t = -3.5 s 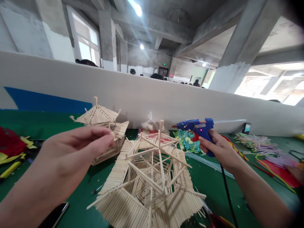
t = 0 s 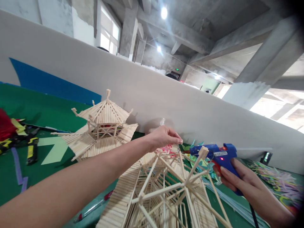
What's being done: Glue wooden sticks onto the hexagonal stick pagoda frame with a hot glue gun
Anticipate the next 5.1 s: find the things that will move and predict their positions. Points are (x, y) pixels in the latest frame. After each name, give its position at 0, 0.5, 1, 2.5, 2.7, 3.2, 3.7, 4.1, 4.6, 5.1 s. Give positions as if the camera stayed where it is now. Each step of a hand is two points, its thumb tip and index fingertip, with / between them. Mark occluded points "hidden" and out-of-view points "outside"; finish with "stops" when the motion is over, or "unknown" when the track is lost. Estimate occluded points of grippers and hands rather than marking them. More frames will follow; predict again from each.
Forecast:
blue hot glue gun: (221, 155) (225, 159) (230, 160) (230, 161) (231, 161) (231, 161) (231, 161) (239, 163) (230, 158) (225, 156)
short wooden stick piece: (181, 143) (181, 149) (182, 152) (181, 152) (181, 152) (182, 152) (180, 152) (183, 151) (185, 150) (186, 150)
left hand: (183, 142)/(181, 144) (186, 147)/(185, 148) (185, 151)/(186, 152) (183, 152)/(185, 152) (183, 152)/(185, 153) (185, 150)/(185, 150) (185, 150)/(184, 152) (186, 149)/(185, 151) (187, 147)/(186, 151) (188, 147)/(190, 151)
right hand: (221, 168)/(215, 164) (224, 169)/(225, 180) (232, 170)/(226, 181) (231, 170)/(229, 184) (232, 171)/(231, 185) (231, 171)/(228, 182) (231, 171)/(225, 179) (239, 173)/(230, 179) (230, 170)/(227, 172) (225, 167)/(220, 165)

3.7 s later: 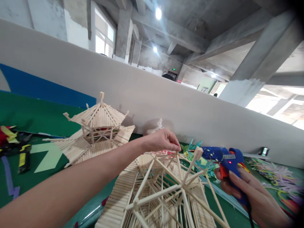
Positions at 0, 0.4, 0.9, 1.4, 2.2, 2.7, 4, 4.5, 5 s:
blue hot glue gun: (228, 160) (235, 162) (227, 157) (221, 155) (218, 153) (218, 154) (221, 154) stops
short wooden stick piece: (177, 153) (179, 152) (181, 151) (183, 150) stops
right hand: (228, 170)/(222, 178) (235, 171)/(227, 178) (227, 169)/(224, 171) (222, 166)/(217, 164) (221, 165)/(215, 160) (222, 166)/(212, 157) (224, 167)/(219, 164) stops

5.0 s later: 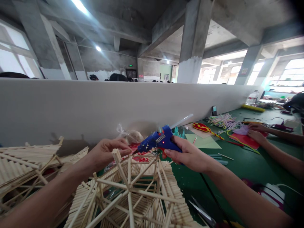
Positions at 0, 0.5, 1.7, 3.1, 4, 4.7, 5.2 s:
blue hot glue gun: (162, 139) (163, 140) (160, 140) (240, 155) (208, 145) (206, 145) (204, 144)
left hand: (131, 153)/(132, 154) (130, 150)/(133, 151) (131, 152)/(131, 154) (8, 226)/(36, 199) (134, 155)/(135, 155) (132, 154)/(132, 156) (132, 154)/(132, 156)
right hand: (165, 151)/(164, 150) (165, 151)/(164, 150) (162, 151)/(162, 150) (242, 166)/(242, 173) (210, 156)/(202, 160) (207, 155)/(199, 156) (205, 155)/(198, 159)

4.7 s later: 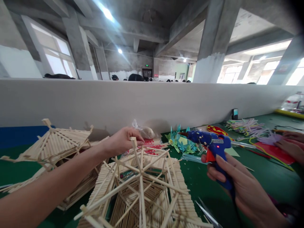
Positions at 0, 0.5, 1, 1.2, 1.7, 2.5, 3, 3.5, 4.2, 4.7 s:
blue hot glue gun: (216, 144) (213, 144) (215, 143) (215, 144) (214, 144) (226, 147) (271, 181) outside (288, 221) (269, 200)
left hand: (145, 144)/(145, 146) (145, 144)/(145, 146) (147, 144)/(145, 146) (146, 144)/(143, 147) (146, 144)/(141, 148) (128, 131)/(127, 132) unknown
right hand: (216, 154)/(207, 154) (213, 154)/(206, 158) (214, 154)/(206, 159) (214, 154)/(208, 159) (213, 154)/(205, 157) (226, 160)/(215, 161) (271, 197)/(255, 195) outside outside (274, 223)/outside

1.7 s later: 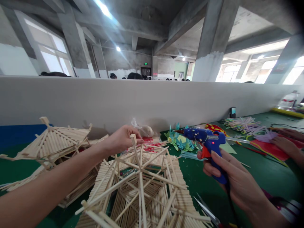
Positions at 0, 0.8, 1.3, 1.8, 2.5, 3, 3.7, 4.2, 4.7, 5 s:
blue hot glue gun: (212, 141) (223, 143) (265, 174) (298, 222) (280, 211) (262, 192) (210, 147) (202, 144) stops
short wooden stick piece: hidden hidden hidden hidden hidden hidden (144, 211) (147, 197) (149, 188) (148, 187)
left hand: (145, 141)/(140, 145) (128, 128)/(127, 130) unknown
right hand: (211, 151)/(202, 153) (223, 155)/(212, 157) (264, 189)/(250, 188) outside outside (267, 213)/(265, 221) (212, 162)/(210, 163) (203, 156)/(200, 155) stops

